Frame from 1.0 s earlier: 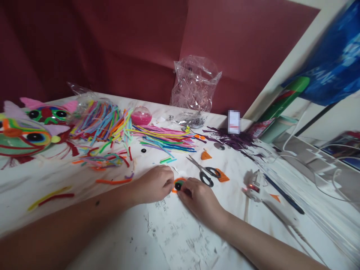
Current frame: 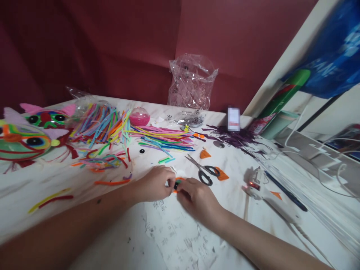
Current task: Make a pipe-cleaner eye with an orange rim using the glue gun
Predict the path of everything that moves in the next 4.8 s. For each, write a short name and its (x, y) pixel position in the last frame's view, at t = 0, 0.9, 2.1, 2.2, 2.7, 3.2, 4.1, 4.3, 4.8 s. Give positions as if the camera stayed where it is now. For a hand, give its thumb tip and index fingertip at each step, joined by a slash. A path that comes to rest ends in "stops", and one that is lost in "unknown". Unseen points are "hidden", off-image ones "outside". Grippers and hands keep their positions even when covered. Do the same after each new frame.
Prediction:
left hand: (168, 188)/(171, 191) (171, 174)/(165, 181) (165, 172)/(168, 174) (166, 182)/(168, 184) (164, 185)/(168, 189) (165, 186)/(168, 190) (161, 171)/(166, 173) (158, 162)/(163, 163) (165, 170)/(171, 169)
right hand: (182, 192)/(176, 195) (176, 195)/(172, 199) (176, 195)/(175, 200) (176, 195)/(174, 200) (176, 194)/(175, 199) (177, 194)/(173, 197) (199, 170)/(193, 170) (200, 169)/(194, 169) (193, 186)/(188, 195)

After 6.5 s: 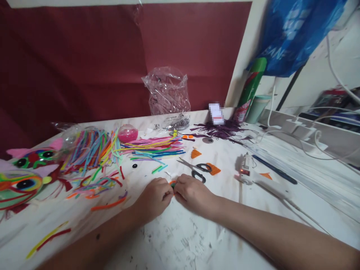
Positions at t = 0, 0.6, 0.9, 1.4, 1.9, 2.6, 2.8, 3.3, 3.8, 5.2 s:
white paper sheet with writing: (180, 224) (180, 224) (180, 224) (180, 224) (168, 233) (170, 226) (170, 227) (172, 226) (175, 224) (169, 223)
left hand: (167, 193)/(170, 200) (159, 179)/(163, 180) (156, 180)/(160, 180) (159, 186)/(166, 187) (164, 184)/(167, 175) (167, 192)/(169, 173) (167, 193)/(168, 173) (169, 195)/(169, 175) (169, 196)/(166, 187) (158, 181)/(154, 177)
right hand: (176, 191)/(177, 196) (190, 176)/(182, 178) (191, 177)/(184, 179) (186, 179)/(179, 173) (181, 184)/(177, 175) (173, 194)/(178, 200) (173, 195)/(178, 200) (173, 194)/(182, 199) (175, 195)/(177, 199) (176, 182)/(179, 186)

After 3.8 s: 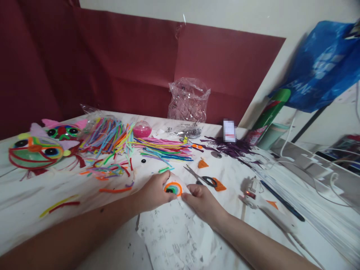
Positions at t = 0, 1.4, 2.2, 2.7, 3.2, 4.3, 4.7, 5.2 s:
pipe-cleaner eye with orange rim: (173, 190) (183, 188) (181, 191) (182, 191) (182, 191) (179, 193) (177, 185) (182, 190)
left hand: (173, 196)/(172, 187) (166, 179)/(161, 175) (172, 189)/(174, 191) (174, 198)/(181, 202) (175, 198)/(185, 200) (165, 189)/(169, 180) (163, 186)/(169, 178) (167, 182)/(170, 180)
right hand: (180, 196)/(181, 200) (186, 184)/(186, 188) (194, 189)/(187, 190) (190, 194)/(186, 202) (189, 195)/(185, 200) (197, 183)/(187, 180) (194, 183)/(186, 176) (190, 185)/(196, 190)

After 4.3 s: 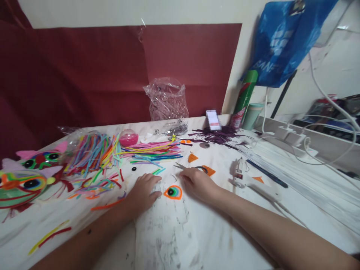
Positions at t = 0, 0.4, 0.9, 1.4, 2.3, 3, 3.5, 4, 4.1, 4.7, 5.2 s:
pipe-cleaner eye with orange rim: (173, 193) (170, 185) (174, 189) (174, 191) (168, 192) (169, 194) (168, 196) (175, 188) (176, 187) (176, 190) (176, 190)
white paper sheet with writing: (167, 227) (174, 218) (174, 223) (175, 225) (174, 228) (173, 228) (169, 230) (171, 222) (173, 222) (170, 219) (170, 219)
left hand: (158, 192)/(162, 182) (155, 190)/(161, 180) (158, 185)/(161, 182) (161, 190)/(163, 177) (167, 196)/(164, 189) (163, 199)/(164, 188) (163, 192)/(163, 189) unknown
right hand: (187, 179)/(179, 178) (184, 179)/(177, 175) (181, 183)/(186, 186) (175, 188)/(185, 190) (176, 192)/(172, 196) (181, 176)/(184, 174) (174, 203)/(181, 204) (178, 188)/(190, 187) (180, 185)/(188, 185) (185, 175)/(185, 180) (183, 182)/(185, 186)

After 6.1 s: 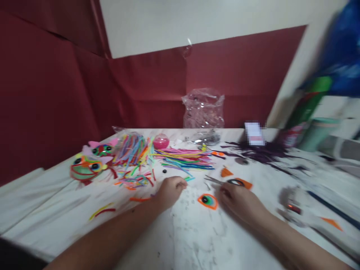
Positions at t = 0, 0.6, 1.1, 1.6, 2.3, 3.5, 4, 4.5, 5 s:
left hand: (183, 188)/(188, 188) (190, 189)/(191, 189) (195, 203)/(201, 202) (190, 198)/(199, 204) (196, 199)/(202, 201) (188, 192)/(188, 193) outside unknown
right hand: (223, 193)/(223, 198) (222, 197)/(216, 201) (217, 203)/(213, 208) (218, 208)/(212, 213) (219, 201)/(208, 202) (223, 191)/(213, 191) (222, 189)/(217, 190) (218, 199)/(215, 196) (224, 183)/(219, 184)

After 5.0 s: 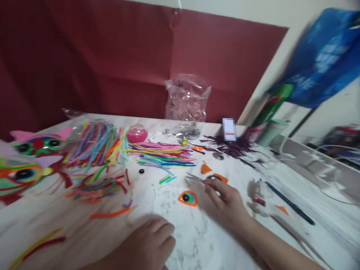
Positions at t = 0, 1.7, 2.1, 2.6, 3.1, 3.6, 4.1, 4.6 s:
black round bead: (141, 171) (141, 171) (141, 171) (152, 166) (176, 212) (175, 208) stops
left hand: (173, 266)/(173, 250) (160, 236)/(176, 231) (164, 247)/(175, 243) (163, 252)/(171, 249) (166, 247)/(171, 249) (164, 245)/(170, 249) (165, 236)/(173, 243) outside
right hand: (210, 187)/(204, 186) (282, 150)/(281, 149) (168, 174)/(164, 180) (157, 168)/(155, 170) (180, 205)/(176, 209) (184, 205)/(176, 210) (208, 181)/(203, 184) (180, 204)/(178, 210)

